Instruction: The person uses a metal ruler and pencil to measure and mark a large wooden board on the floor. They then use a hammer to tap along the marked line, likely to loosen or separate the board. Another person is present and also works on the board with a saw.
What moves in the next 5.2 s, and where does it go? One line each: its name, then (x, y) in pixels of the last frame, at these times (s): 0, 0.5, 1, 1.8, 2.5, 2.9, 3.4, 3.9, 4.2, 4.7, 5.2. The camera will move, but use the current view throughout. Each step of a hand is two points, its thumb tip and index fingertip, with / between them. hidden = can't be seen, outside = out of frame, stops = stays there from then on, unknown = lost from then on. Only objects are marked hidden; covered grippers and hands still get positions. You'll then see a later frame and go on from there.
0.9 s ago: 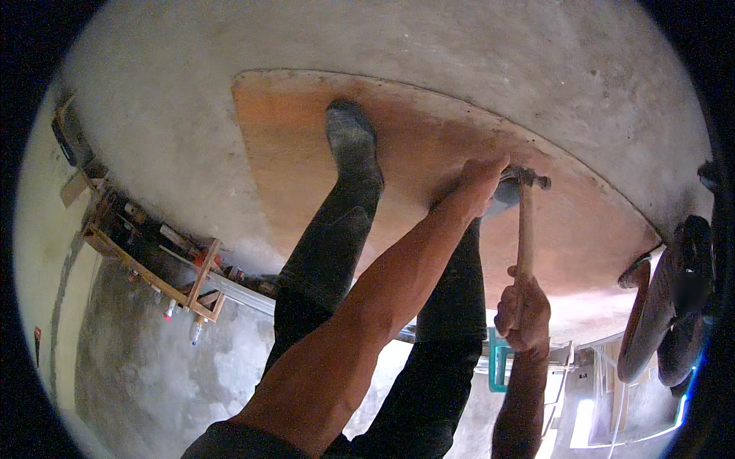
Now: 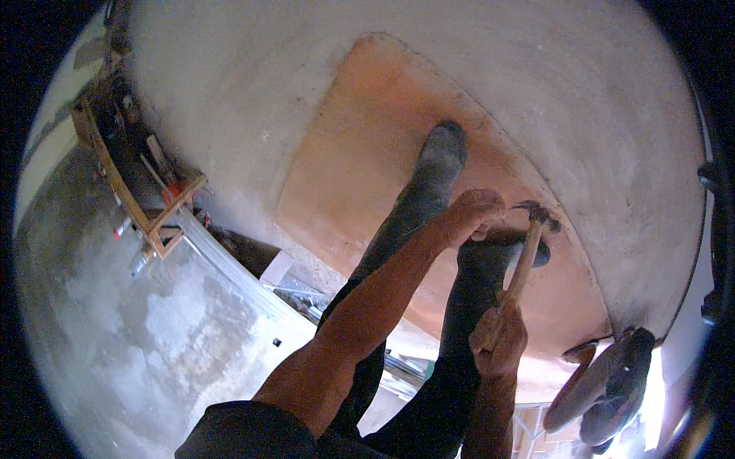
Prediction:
claw hammer with wooden handle: (525, 258) (529, 203) (521, 187) (518, 195) (277, 246) (278, 236) (282, 237) (278, 223) (271, 224) (188, 186) hidden
handful of small nails: hidden hidden hidden hidden hidden hidden hidden hidden hidden (254, 362) (226, 405)
left hand: (500, 212)/(498, 216) (513, 267)/(506, 278) (477, 259)/(492, 274) (399, 347)/(401, 338) (306, 308)/(312, 306) (290, 299)/(291, 295) (274, 285)/(274, 279) (256, 274)/(261, 264) (263, 275)/(270, 265) (269, 372)/(252, 361) (245, 420)/(225, 405)
right hand: (515, 303)/(499, 295) (547, 249)/(550, 234) (550, 220)/(558, 206) (533, 210)/(539, 204) (271, 254)/(272, 241) (267, 238)/(272, 228) (273, 239)/(276, 229) (266, 224)/(268, 210) (258, 225)/(260, 211) (176, 187)/(175, 179) (162, 163)/(168, 152)

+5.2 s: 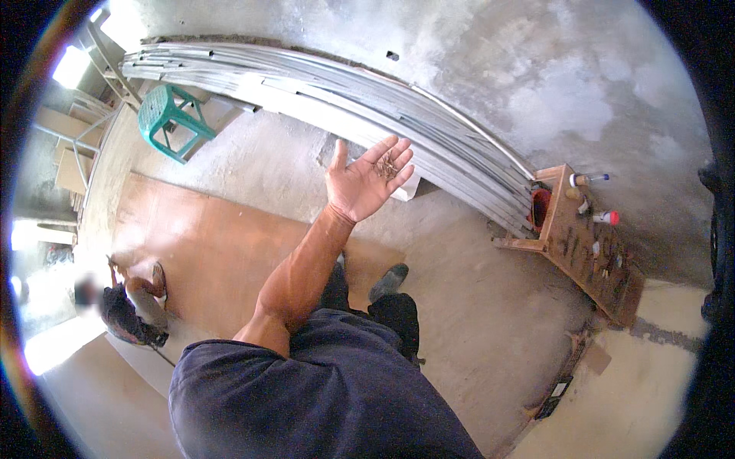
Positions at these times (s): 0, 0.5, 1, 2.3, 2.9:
left hand: (337, 138)/(396, 138) (347, 166)/(348, 183) (271, 221)/(279, 230) (264, 248)/(256, 239) (313, 209)/(307, 210)
right hand: (420, 389)/(422, 387) (430, 354)/(428, 355) (433, 330)/(432, 332) (408, 358)/(405, 361) (403, 369)/(400, 373)

